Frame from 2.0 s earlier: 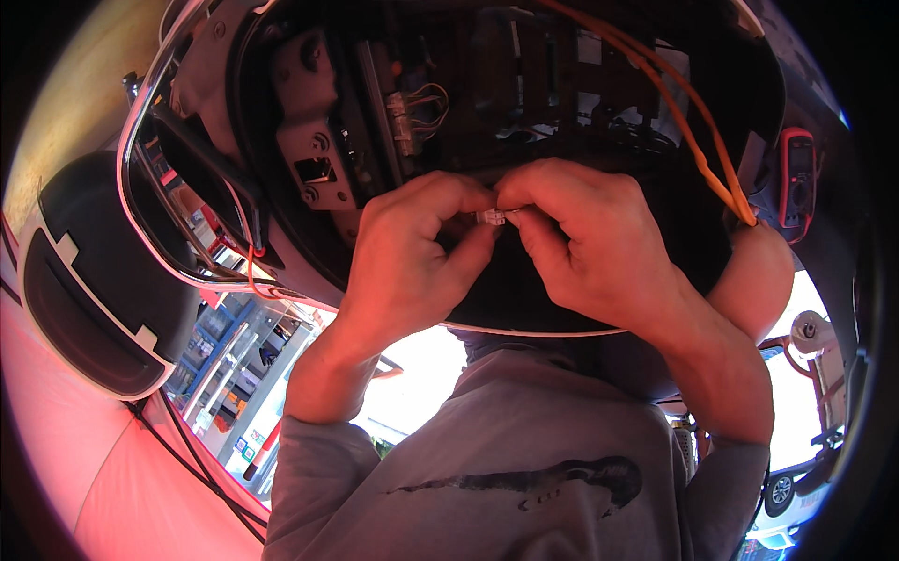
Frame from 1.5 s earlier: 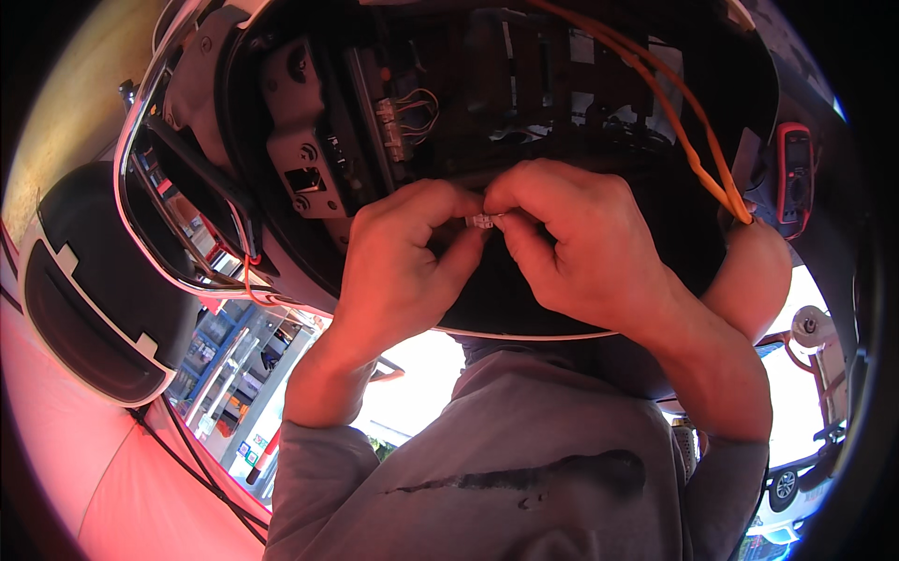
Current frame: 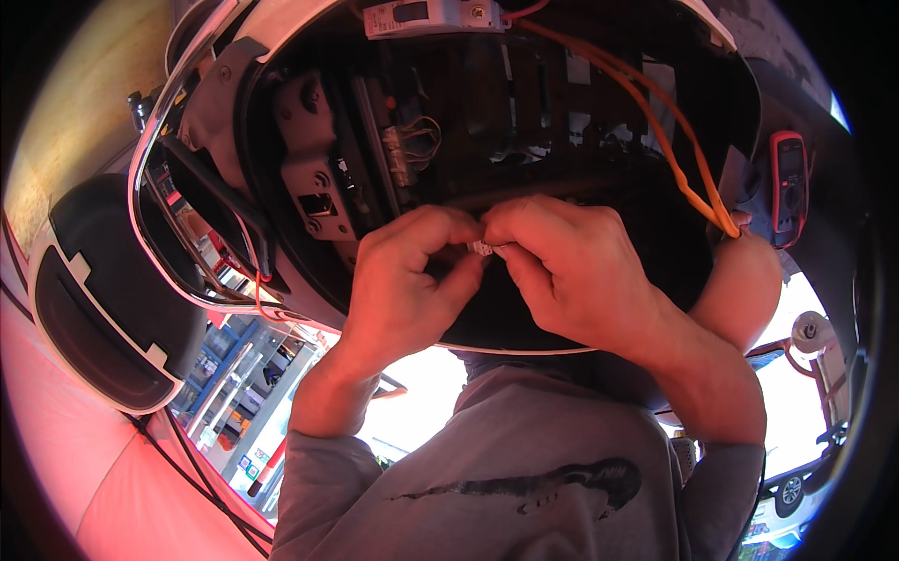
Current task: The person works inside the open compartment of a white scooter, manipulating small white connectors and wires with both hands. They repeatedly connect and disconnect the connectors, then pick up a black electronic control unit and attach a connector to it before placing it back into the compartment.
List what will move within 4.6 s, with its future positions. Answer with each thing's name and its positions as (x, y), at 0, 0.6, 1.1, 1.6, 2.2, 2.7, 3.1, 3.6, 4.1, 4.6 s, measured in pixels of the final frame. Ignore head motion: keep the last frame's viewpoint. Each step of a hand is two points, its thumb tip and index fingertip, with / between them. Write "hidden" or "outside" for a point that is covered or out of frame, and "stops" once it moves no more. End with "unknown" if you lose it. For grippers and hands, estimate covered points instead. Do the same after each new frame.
small white wire connector: (480, 248) (480, 244) (481, 244) (482, 245) (483, 248) (487, 247) (486, 247) (488, 248) (491, 226) (493, 206)
right hand: (506, 244)/(505, 236) (510, 246)/(501, 236) (510, 245)/(503, 235) (510, 247)/(508, 242) (512, 245)/(513, 242) (511, 244)/(513, 238) (509, 246)/(512, 239) (513, 243)/(507, 235) (498, 228)/(501, 210) (499, 205)/(497, 195)

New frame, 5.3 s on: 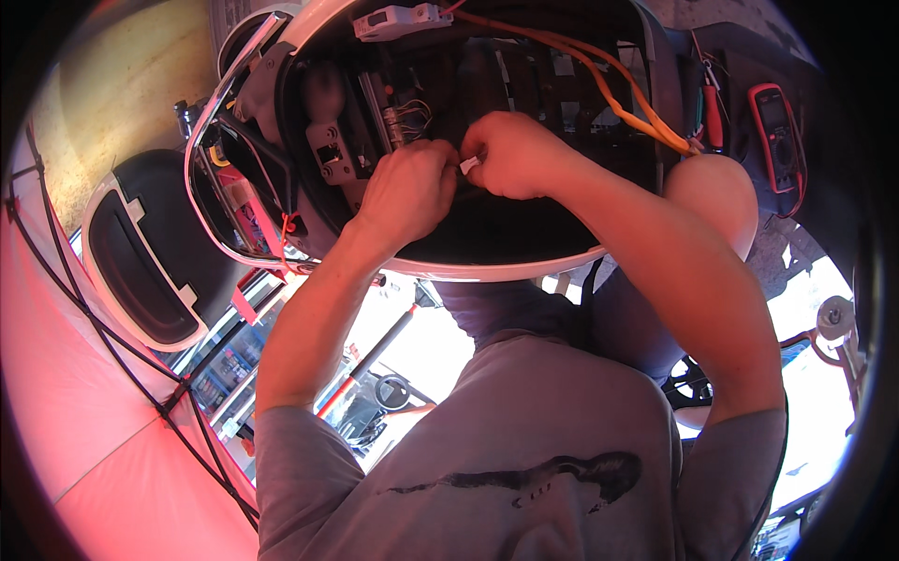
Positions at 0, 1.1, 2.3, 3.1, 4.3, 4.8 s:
small white wire connector: (469, 165) (489, 160) (475, 164) (457, 169) (484, 153) (494, 173)
left hand: (445, 169)/(447, 163) (442, 161)/(442, 153) (445, 162)/(450, 157) (427, 165)/(434, 160) (449, 148)/(461, 136) (457, 155)/(461, 136)
right hand: (474, 174)/(468, 162) (497, 169)/(488, 160) (774, 164)/(773, 152) (758, 190)/(762, 184) (779, 160)/(774, 126) (489, 154)/(485, 147)

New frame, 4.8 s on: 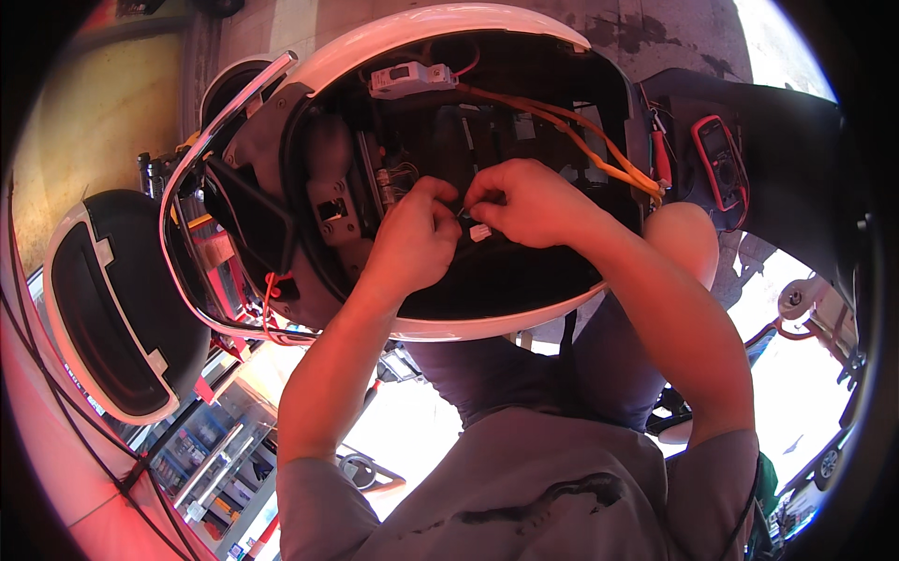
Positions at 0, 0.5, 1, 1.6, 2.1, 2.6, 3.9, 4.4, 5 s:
small white wire connector: (479, 233) (482, 237) (479, 244) (479, 247) (481, 250) (481, 252) (478, 239) (478, 221) (467, 216)
left hand: (444, 217)/(445, 198) (448, 226)/(448, 219) (451, 223)/(448, 226) (453, 224)/(454, 226) (457, 228)/(452, 228) (458, 230)/(453, 234) (455, 225)/(453, 226) (446, 225)/(447, 205) (442, 224)/(437, 209)
right hand: (479, 213)/(471, 207) (472, 214)/(472, 214) (478, 220)/(482, 212) (476, 221)/(479, 214) (477, 226)/(481, 213) (477, 232)/(479, 216) (477, 219)/(474, 209) (480, 226)/(480, 219) (468, 221)/(465, 213)

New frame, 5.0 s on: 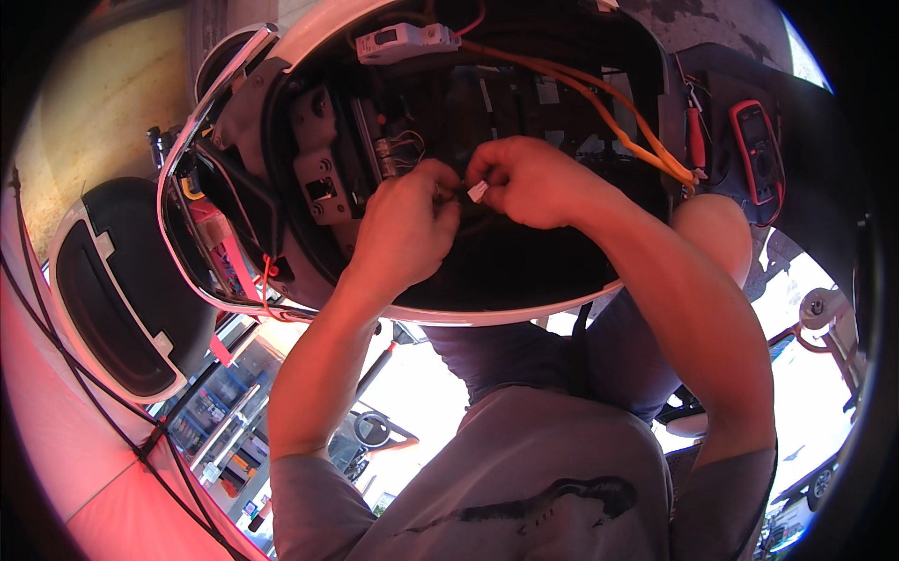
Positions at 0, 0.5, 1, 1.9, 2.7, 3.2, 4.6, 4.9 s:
small white wire connector: (478, 191) (478, 199) (480, 193) (478, 197) (425, 216) hidden (461, 228) (470, 230)
left hand: (449, 200)/(444, 183) (451, 197)/(448, 189) (450, 193)/(446, 185) (446, 197)/(443, 182) (428, 223)/(418, 200) (452, 195)/(436, 186) (458, 211)/(436, 197) (469, 203)/(443, 186)
right hand: (478, 197)/(475, 187) (484, 206)/(479, 196) (485, 201)/(478, 187) (481, 209)/(471, 196) (449, 225)/(439, 208) (380, 172)/(374, 139) unknown

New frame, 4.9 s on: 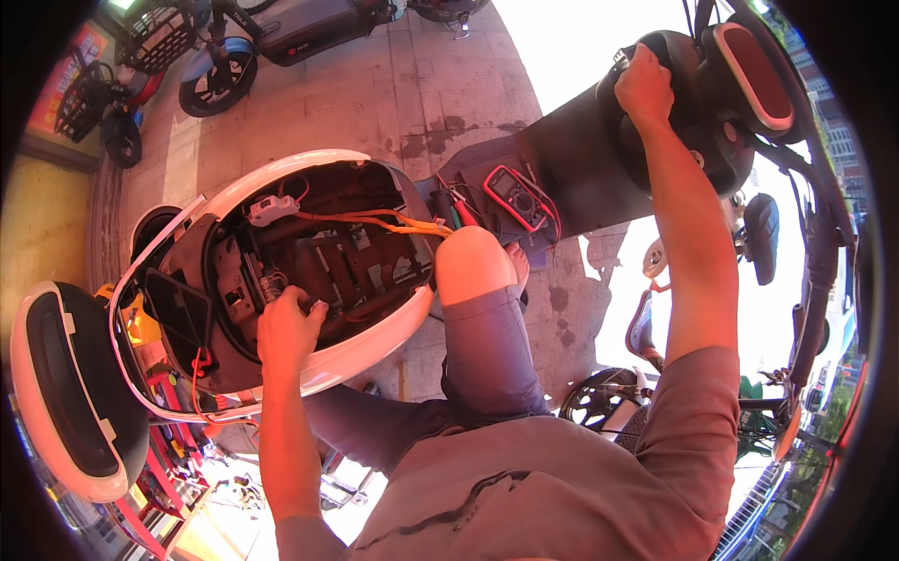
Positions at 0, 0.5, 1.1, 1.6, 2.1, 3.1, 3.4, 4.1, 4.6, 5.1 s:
small white wire connector: (322, 304) (324, 302) (316, 309) (317, 304) (315, 302) (308, 289) (301, 295) (292, 304) (295, 325) (288, 336)
black finned control unit with red label: (622, 63) (490, 275) (469, 291) (471, 296) (474, 298) (463, 294) (264, 346) (230, 371) (234, 386) (238, 395)
left hand: (320, 306)/(303, 304) (320, 298)/(302, 295) (317, 310)/(299, 301) (316, 306)/(300, 299) (296, 316)/(295, 301) (474, 394)/(409, 313) (284, 367)/(250, 325) (213, 372)/(207, 352) (218, 387)/(212, 362) (220, 395)/(209, 370)
right hand: (628, 68)/(635, 51) (537, 305)/(526, 279) (488, 356)/(474, 342) (481, 279)/(437, 283) (516, 292)/(442, 284) (491, 324)/(449, 239) (320, 350)/(280, 256) (289, 306)/(289, 303) (299, 329)/(283, 327) (298, 337)/(283, 335)

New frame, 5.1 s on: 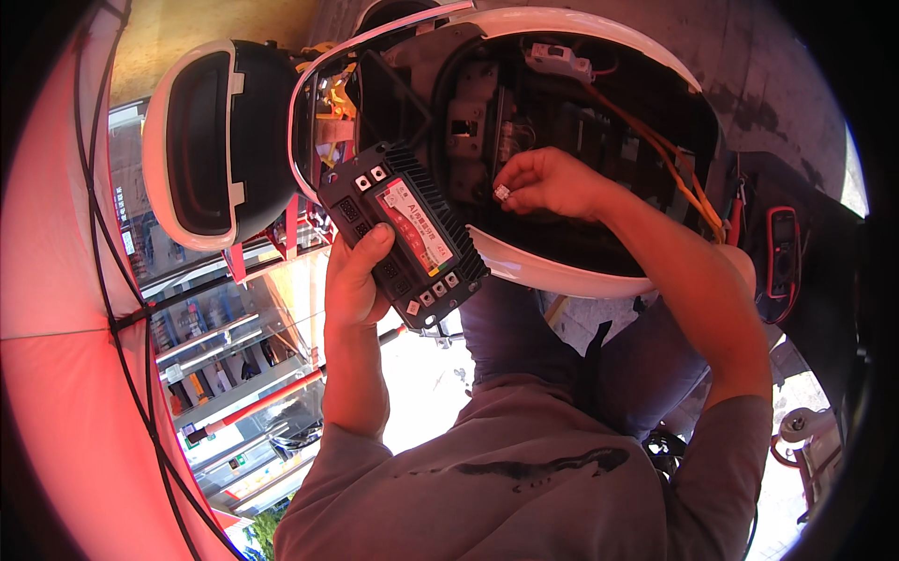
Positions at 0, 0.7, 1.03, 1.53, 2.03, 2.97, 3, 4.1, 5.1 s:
small white wire connector: (501, 192) (501, 218) (507, 226) (499, 228) (502, 217) (507, 219) (507, 219) (519, 226) (539, 205)
black finned control unit with red label: (403, 236) (403, 247) (403, 245) (393, 251) (397, 245) (404, 247) (402, 248) (413, 265) (371, 232)
left hand: (381, 228)/(389, 190) (395, 235)/(403, 205) (390, 239)/(396, 206) (374, 257)/(379, 219) (387, 243)/(397, 214) (384, 252)/(400, 214) (384, 252)/(400, 214) (392, 282)/(405, 236) (348, 229)/(354, 205)
right hand: (511, 204)/(496, 190) (521, 219)/(494, 211) (514, 228)/(498, 222) (505, 233)/(500, 216) (509, 221)/(498, 208) (514, 221)/(499, 210) (514, 221)/(499, 210) (526, 227)/(518, 213) (542, 214)/(534, 199)

